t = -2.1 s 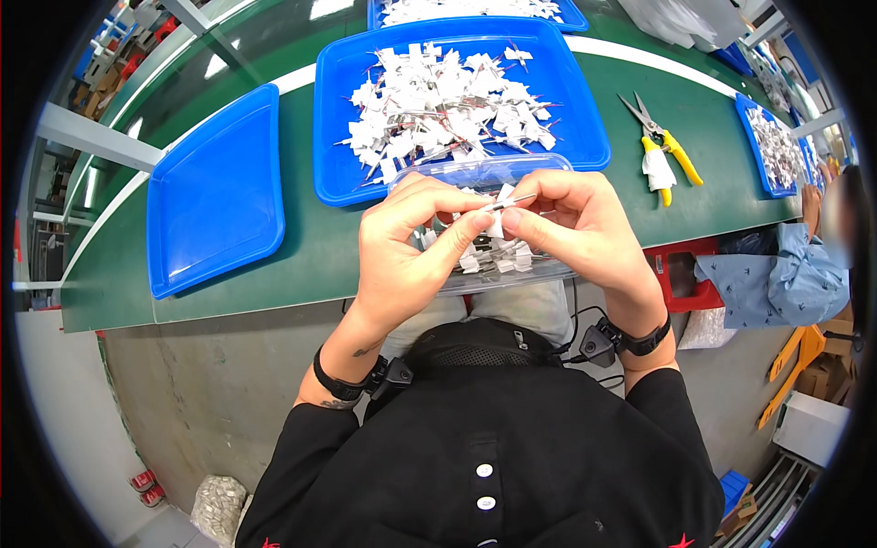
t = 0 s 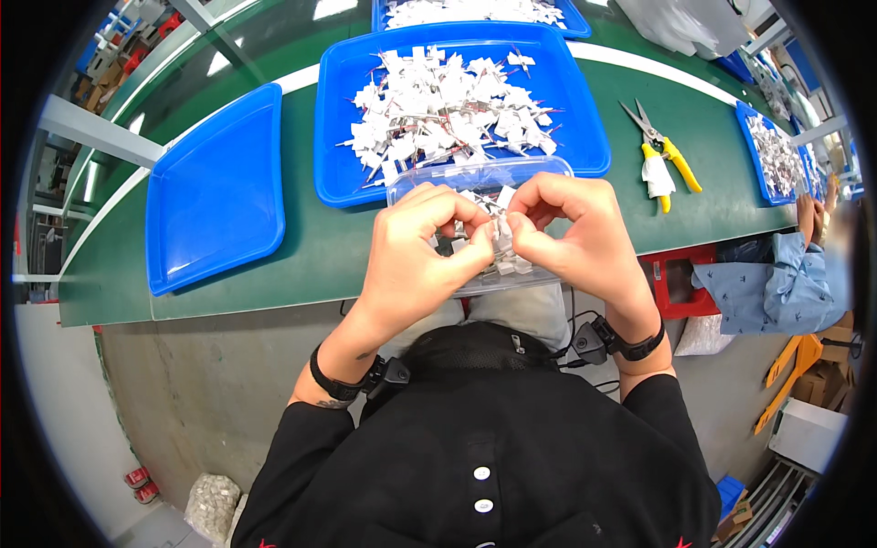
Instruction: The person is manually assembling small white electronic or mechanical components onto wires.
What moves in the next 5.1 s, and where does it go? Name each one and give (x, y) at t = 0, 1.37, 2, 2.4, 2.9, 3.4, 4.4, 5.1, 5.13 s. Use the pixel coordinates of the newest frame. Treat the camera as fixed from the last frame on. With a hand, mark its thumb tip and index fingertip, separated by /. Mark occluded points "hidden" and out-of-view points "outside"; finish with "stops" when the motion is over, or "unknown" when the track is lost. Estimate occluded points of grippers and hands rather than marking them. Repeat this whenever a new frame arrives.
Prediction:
wired component with white tab: hidden hidden (504, 212) (506, 216) (497, 234) (469, 313) hidden hidden hidden
left hand: (485, 232)/(478, 228) (469, 202)/(474, 186) (486, 229)/(491, 210) (484, 220)/(494, 204) (487, 253)/(482, 237) (457, 325)/(465, 310) (454, 227)/(458, 233) (475, 243)/(467, 237) (487, 249)/(475, 240)
right hand: (502, 228)/(514, 218) (503, 218)/(508, 211) (519, 216)/(516, 206) (514, 220)/(512, 217) (505, 237)/(508, 235) (486, 317)/(488, 318) (465, 224)/(484, 217) (465, 222)/(476, 227) (470, 221)/(481, 227)

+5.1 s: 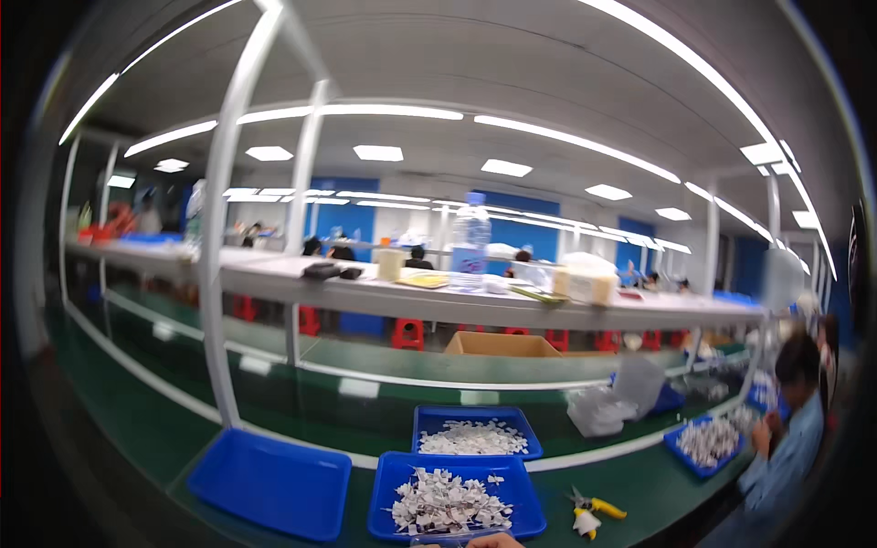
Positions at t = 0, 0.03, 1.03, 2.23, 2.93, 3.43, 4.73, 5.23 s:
right hand: outside outside (500, 505)/(503, 489) outside outside (477, 537)/(477, 534) (472, 543)/(473, 543) (472, 544)/(476, 546)

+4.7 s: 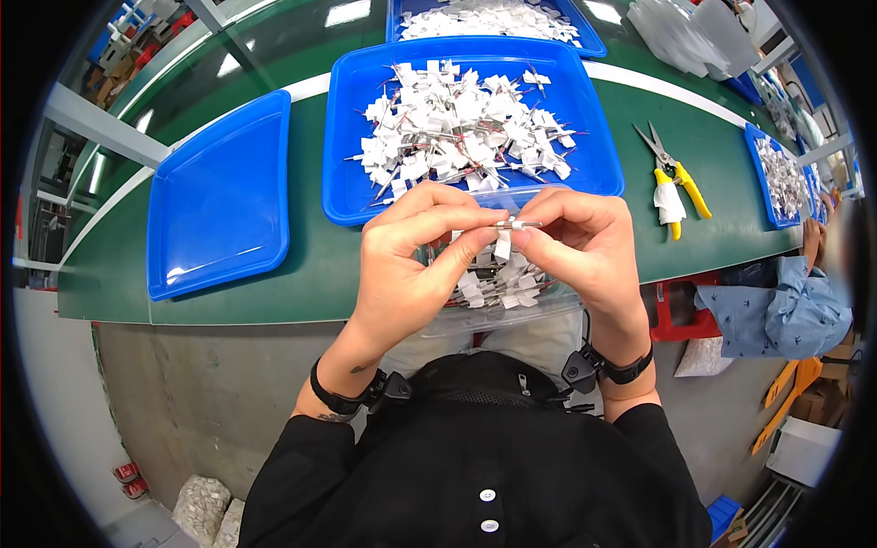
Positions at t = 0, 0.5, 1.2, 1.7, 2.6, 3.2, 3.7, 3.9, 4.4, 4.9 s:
wired component with white tab: (506, 232) (510, 225) (507, 250) (505, 252) (505, 246) (515, 252) (543, 216) hidden hidden hidden
left hand: (485, 236)/(499, 215) (484, 229)/(488, 211) (483, 256)/(488, 254) (491, 262)/(486, 258) (492, 264)/(487, 255) (495, 272)/(487, 263) (502, 249)/(500, 251) (492, 234)/(498, 238) (488, 232)/(496, 230) (499, 260)/(494, 240)
right hand: (514, 236)/(515, 232) (512, 233)/(519, 235) (511, 252)/(525, 251) (509, 259)/(521, 255) (503, 257)/(505, 247) (508, 258)/(511, 248) (552, 198)/(552, 198) (558, 151)/(569, 137) (522, 243)/(523, 242) (523, 238)/(517, 232)

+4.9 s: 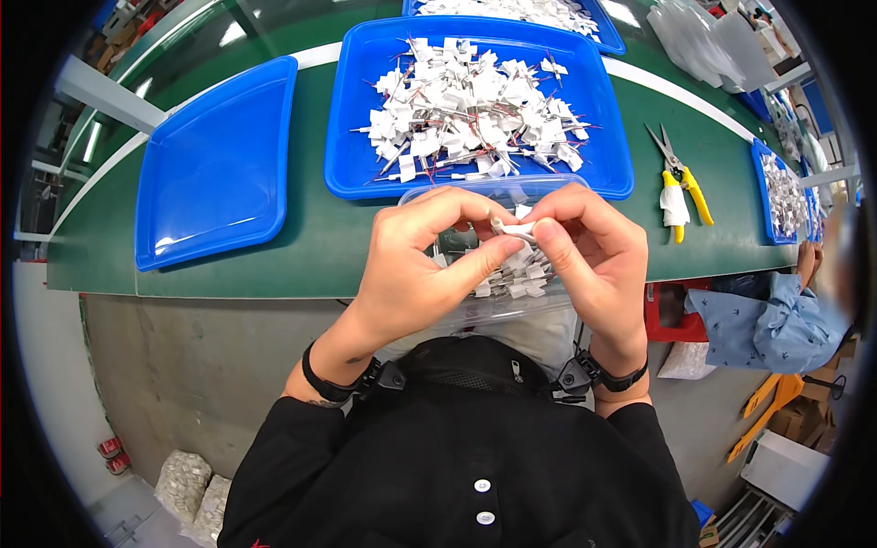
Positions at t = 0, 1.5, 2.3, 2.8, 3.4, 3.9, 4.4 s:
wired component with white tab: (518, 230) (514, 235) (531, 232) (595, 127) hidden hidden hidden
wired component with white tab: hidden hidden hidden hidden (524, 226) (534, 238) (533, 243)
left hand: (509, 246)/(505, 226) (505, 247)/(501, 238) (513, 246)/(508, 240) (518, 228)/(526, 224) (497, 209)/(506, 189) (516, 244)/(517, 228) (512, 245)/(521, 233)
right hand: (536, 226)/(529, 220) (520, 240)/(528, 235) (533, 237)/(531, 226) (585, 144)/(603, 125) (528, 232)/(533, 216) (554, 238)/(543, 228) (538, 250)/(536, 249)

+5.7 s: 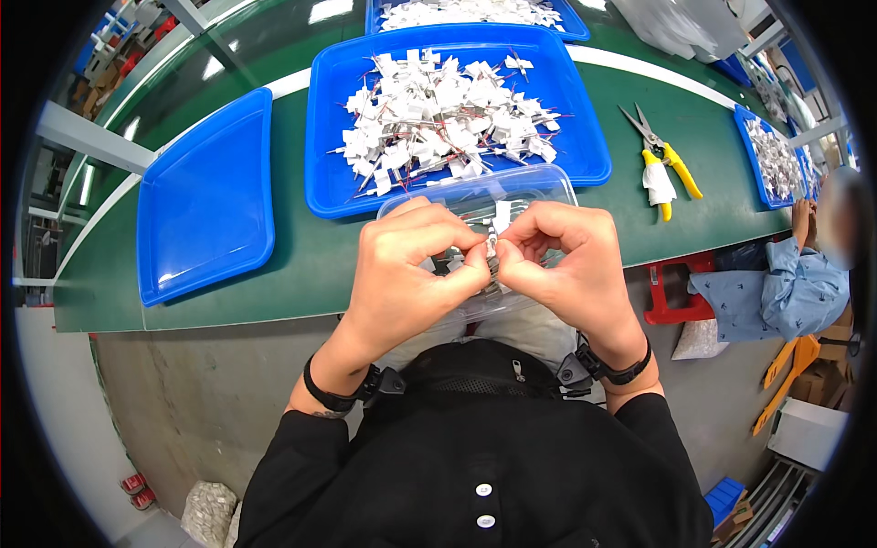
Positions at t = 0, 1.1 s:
wired component with white tab: (492, 245) (570, 145)
left hand: (475, 255)/(473, 248) (480, 224)/(500, 216)
right hand: (494, 251)/(507, 248) (537, 154)/(552, 160)

